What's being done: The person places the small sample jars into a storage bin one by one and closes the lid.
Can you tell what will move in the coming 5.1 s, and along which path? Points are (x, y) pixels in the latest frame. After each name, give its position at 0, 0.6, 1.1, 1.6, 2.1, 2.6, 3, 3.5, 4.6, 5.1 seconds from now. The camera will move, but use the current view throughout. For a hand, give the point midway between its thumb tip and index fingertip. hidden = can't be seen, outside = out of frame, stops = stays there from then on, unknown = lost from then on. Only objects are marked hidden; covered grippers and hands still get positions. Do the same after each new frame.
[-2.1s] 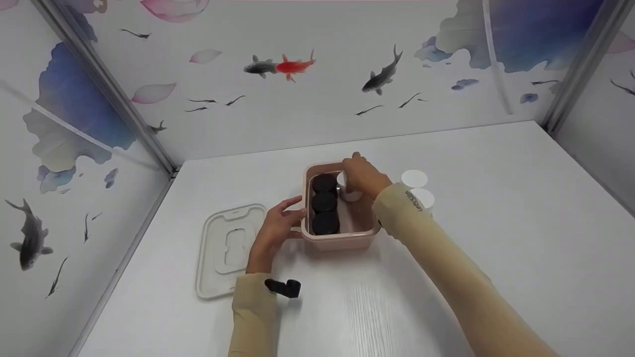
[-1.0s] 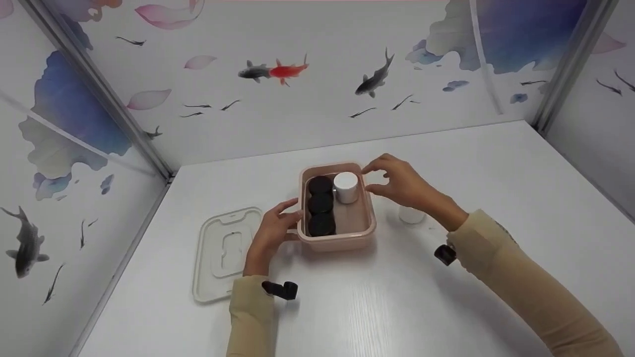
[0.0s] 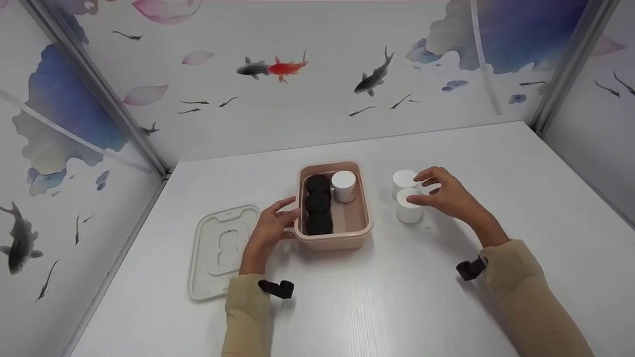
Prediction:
small white jar: (409, 206) (410, 206) (408, 204) (405, 193) (385, 193) (359, 183) (348, 182) (347, 193) (345, 202) (345, 205)
right hand: (415, 192) (415, 203) (413, 200) (408, 192) (390, 188) (360, 177) (350, 178) (344, 184) (346, 205) (348, 206)

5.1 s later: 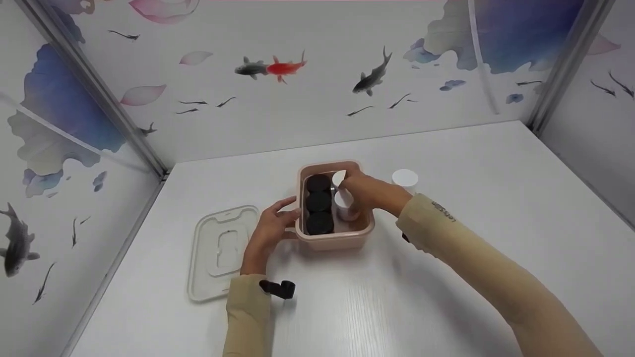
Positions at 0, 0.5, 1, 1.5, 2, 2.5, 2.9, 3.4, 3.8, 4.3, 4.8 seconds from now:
small white jar: (405, 181) (405, 181) (405, 181) (405, 181) (405, 181) (406, 184) (403, 184) (396, 174) (379, 173) (359, 188) (350, 206)
right hand: (347, 206) (350, 197) (376, 189) (407, 178) (420, 173) (412, 176) (405, 180) (395, 170) (377, 169) (358, 184) (347, 204)

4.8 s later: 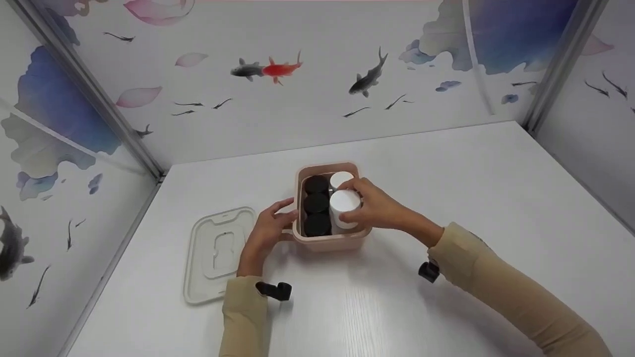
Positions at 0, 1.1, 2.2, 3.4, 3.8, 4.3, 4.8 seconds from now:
small white jar: (344, 208) (343, 218) stops
left hand: (302, 206) (302, 206) (302, 205) (199, 249) (190, 260) (195, 261) (192, 249)
right hand: (343, 205) (346, 221) (348, 225) (275, 230) (264, 255) (268, 262) (269, 264)

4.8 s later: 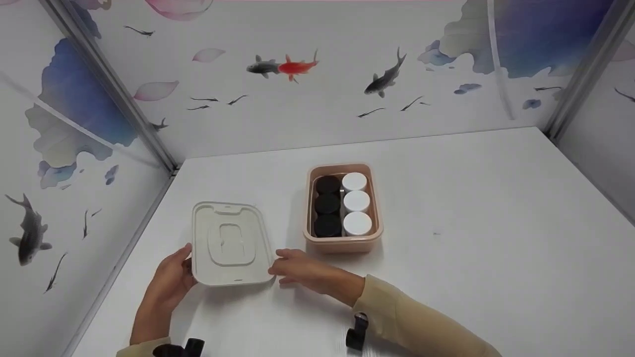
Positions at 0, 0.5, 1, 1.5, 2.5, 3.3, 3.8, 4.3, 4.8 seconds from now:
white plastic bin lid: (231, 244) (242, 243) (263, 245) (283, 242) (294, 195) (336, 181) (339, 192) (342, 199) (341, 199)
left hand: (203, 244) (230, 233) (259, 226) (267, 231) (277, 217) (306, 190) (311, 195) (314, 201) (314, 201)
right hand: (278, 262) (265, 247) (271, 241) (287, 234) (331, 190) (376, 175) (377, 192) (378, 201) (379, 203)

